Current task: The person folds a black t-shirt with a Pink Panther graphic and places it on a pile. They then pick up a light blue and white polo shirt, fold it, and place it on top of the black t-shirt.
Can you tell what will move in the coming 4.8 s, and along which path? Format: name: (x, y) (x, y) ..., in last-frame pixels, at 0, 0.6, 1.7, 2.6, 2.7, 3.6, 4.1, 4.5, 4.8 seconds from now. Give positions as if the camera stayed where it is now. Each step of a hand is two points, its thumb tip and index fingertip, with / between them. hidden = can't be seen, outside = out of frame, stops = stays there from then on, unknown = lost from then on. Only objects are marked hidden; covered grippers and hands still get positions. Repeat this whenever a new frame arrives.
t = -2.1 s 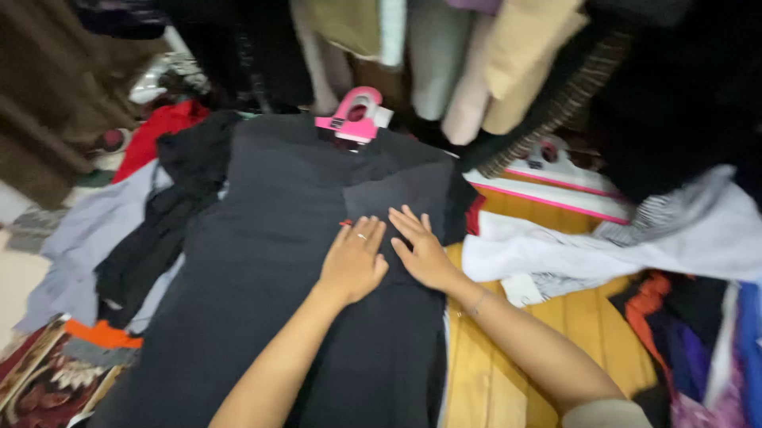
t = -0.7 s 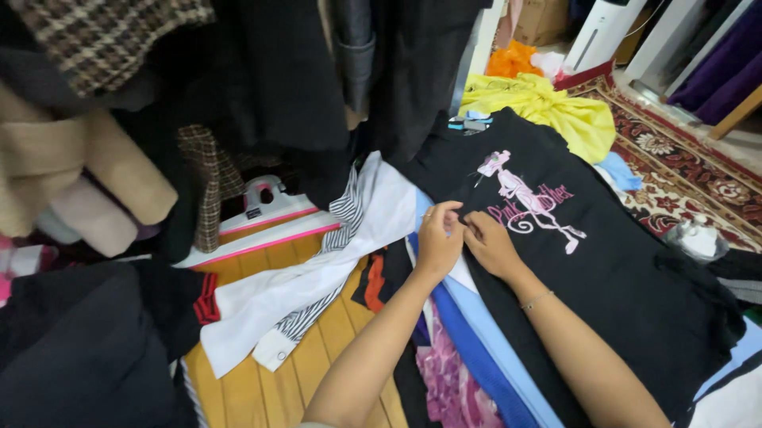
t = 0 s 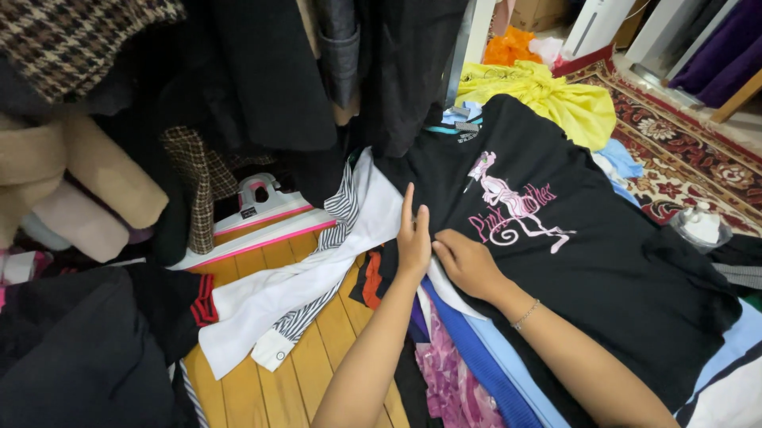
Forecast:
black Pink Panther t-shirt: (536, 232) (532, 229) (538, 225) (488, 237) (472, 239) (280, 323) (278, 310) (267, 301) (216, 271)
left hand: (422, 207)/(408, 181) (430, 220)/(423, 197) (447, 226)/(455, 214) (363, 220)/(366, 203) (343, 227)/(345, 209) (120, 323)/(110, 305) (138, 327)/(136, 315) (105, 305)/(113, 303) (25, 291)/(14, 291)
right hand: (436, 244)/(431, 243) (559, 183)/(564, 171) (548, 191)/(564, 171) (577, 164)/(578, 170) (558, 167)/(556, 175) (388, 206)/(390, 196) (420, 200)/(414, 194) (401, 180)/(400, 180) (413, 139)/(416, 134)

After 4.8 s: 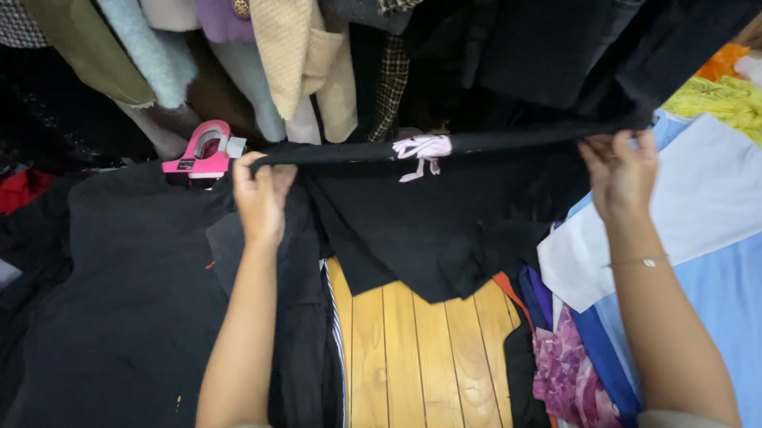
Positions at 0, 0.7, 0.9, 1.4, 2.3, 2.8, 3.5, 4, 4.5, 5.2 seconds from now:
black Pink Panther t-shirt: (431, 190) (430, 311) (430, 329) (430, 331) (428, 319) stops
white long-sleeved shirt: (545, 149) (545, 149) (545, 149) (545, 149) (505, 197) (510, 189) (637, 207) (646, 229) stops
black and white striped shirt: (487, 180) (487, 180) (487, 180) (487, 180) (487, 180) (487, 180) (487, 180) (487, 180) (474, 203) (630, 177)
left hand: (267, 163)/(262, 161) (279, 322)/(287, 314) (289, 351)/(298, 339) (361, 238)/(363, 232) (375, 242)/(382, 224) (394, 272)/(389, 261) (394, 265)/(388, 263) (395, 270)/(398, 255) (394, 275)/(396, 262) (395, 273)/(394, 265)
right hand: (620, 127)/(624, 123) (582, 308)/(583, 320) (572, 334)/(581, 346) (495, 253)/(500, 233) (466, 225)/(463, 209) (451, 217)/(448, 203) (706, 243)/(699, 248) (516, 228)/(524, 220) (423, 231)/(418, 221) outside

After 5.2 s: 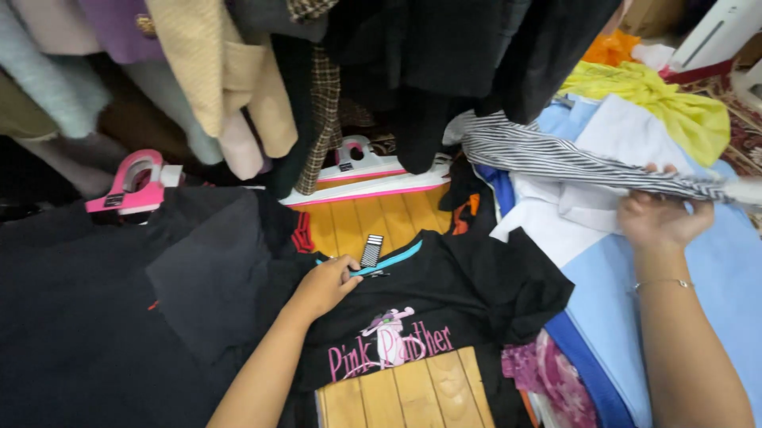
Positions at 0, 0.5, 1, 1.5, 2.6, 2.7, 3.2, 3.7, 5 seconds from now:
black and white striped shirt: (560, 157) (588, 167) (536, 154) stops
white plastic hanger: (355, 174) (355, 174) (355, 174) (355, 174) (359, 186) (356, 185) (364, 189) (388, 204) (423, 211)
left hand: (359, 280)/(357, 273) (357, 281)/(355, 274) (331, 257)/(326, 244) (310, 252)/(303, 242) (311, 255)/(316, 258) (310, 254)/(314, 257) (314, 247)/(313, 254) (308, 257)/(315, 256) (310, 258)/(312, 246)
right hand: (693, 192)/(670, 168) outside/(758, 225) (545, 198)/(550, 181) (442, 236)/(439, 226) (393, 189)/(392, 187) (387, 189)/(383, 187) (381, 205)/(377, 204) (407, 242)/(424, 201) (475, 253)/(455, 197)

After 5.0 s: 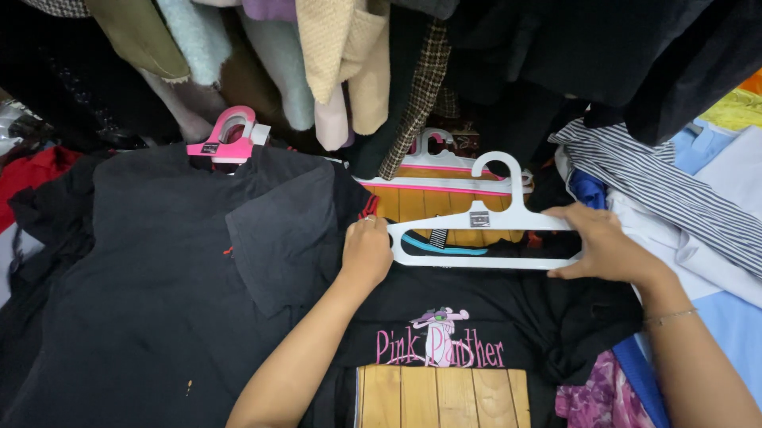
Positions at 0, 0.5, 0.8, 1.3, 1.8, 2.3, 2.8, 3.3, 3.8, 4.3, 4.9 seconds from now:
black Pink Panther t-shirt: (443, 327) (441, 328) (441, 329) (439, 328) (436, 330) (432, 329) (436, 327) (436, 322) (437, 319) (433, 317) (434, 313)
white plastic hanger: (506, 221) (464, 229) (454, 232) (449, 232) (454, 226) (446, 227) (440, 231) (423, 228) (416, 216) (401, 207) (403, 208)
left hand: (379, 242)/(383, 232) (399, 244)/(406, 215) (408, 244)/(416, 212) (347, 213)/(332, 199) (296, 250)/(297, 251) (262, 250)/(258, 232) (393, 227)/(395, 210) (399, 206)/(403, 198) (374, 220)/(368, 204) (360, 207)/(342, 216) (360, 207)/(339, 216)
right hand: (553, 277)/(544, 213) (496, 289)/(492, 225) (481, 290)/(481, 226) (476, 286)/(477, 224) (475, 281)/(481, 219) (472, 282)/(478, 221) (468, 286)/(470, 225) (447, 284)/(447, 222) (441, 270)/(440, 211) (447, 265)/(444, 257) (501, 259)/(519, 246)

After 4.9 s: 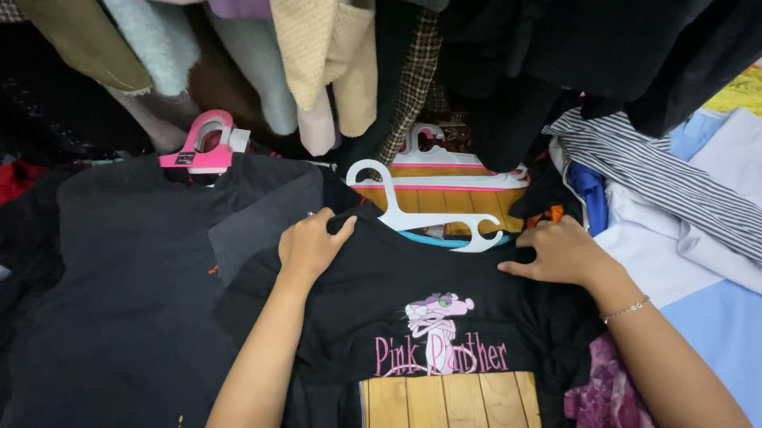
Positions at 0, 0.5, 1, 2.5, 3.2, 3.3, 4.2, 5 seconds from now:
white plastic hanger: (400, 220) (412, 233) (430, 237) (435, 216) (429, 206) (427, 206) (440, 221) (424, 217)
left hand: (353, 219)/(332, 229) (363, 227)/(338, 234) (381, 230)/(361, 237) (351, 213)/(325, 241) (345, 211)/(320, 240) (344, 211)/(319, 241) (360, 230)/(349, 231) (257, 308)/(242, 290)
right hand: (504, 266)/(521, 249) (503, 258)/(520, 236) (472, 248)/(488, 237) (543, 236)/(544, 210) (631, 214)/(626, 207) (643, 210)/(645, 201) (496, 267)/(494, 213) (476, 264)/(476, 215)

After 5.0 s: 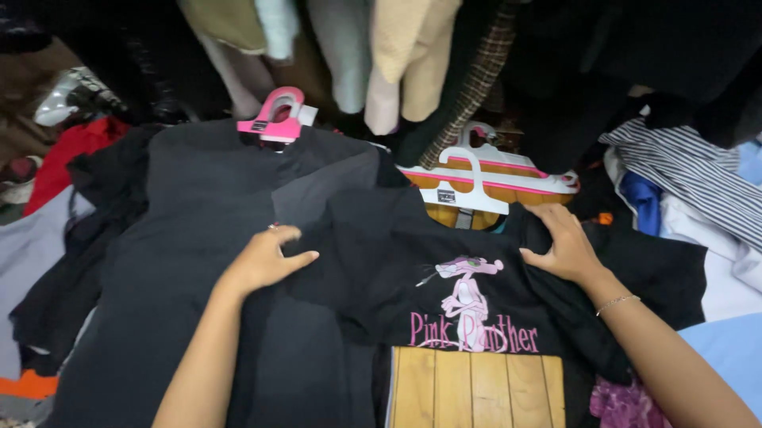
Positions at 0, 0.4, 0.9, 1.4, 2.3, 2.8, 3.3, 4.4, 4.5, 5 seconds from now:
black Pink Panther t-shirt: (468, 303) (407, 284) (302, 250) (304, 211) (294, 208) (247, 213) (236, 224) stops
white plastic hanger: (474, 200) (405, 191) (294, 159) (281, 130) (275, 129) (264, 124) stops
left hand: (314, 258)/(301, 242) (225, 242)/(237, 238) (100, 242)/(120, 236) (202, 235)/(188, 225) (239, 222)/(247, 208) (111, 222)/(120, 215) (186, 243)/(186, 259) (64, 276)/(59, 260) (64, 277)/(56, 265) (43, 282)/(48, 260)
right hand: (517, 253)/(524, 206) (454, 240)/(458, 194) (353, 201)/(356, 155) (317, 167)/(332, 133) (310, 163)/(329, 128) (296, 159)/(314, 126) (312, 174)/(316, 173) (340, 205)/(344, 192) (333, 221)/(331, 217) (321, 248)/(322, 242)

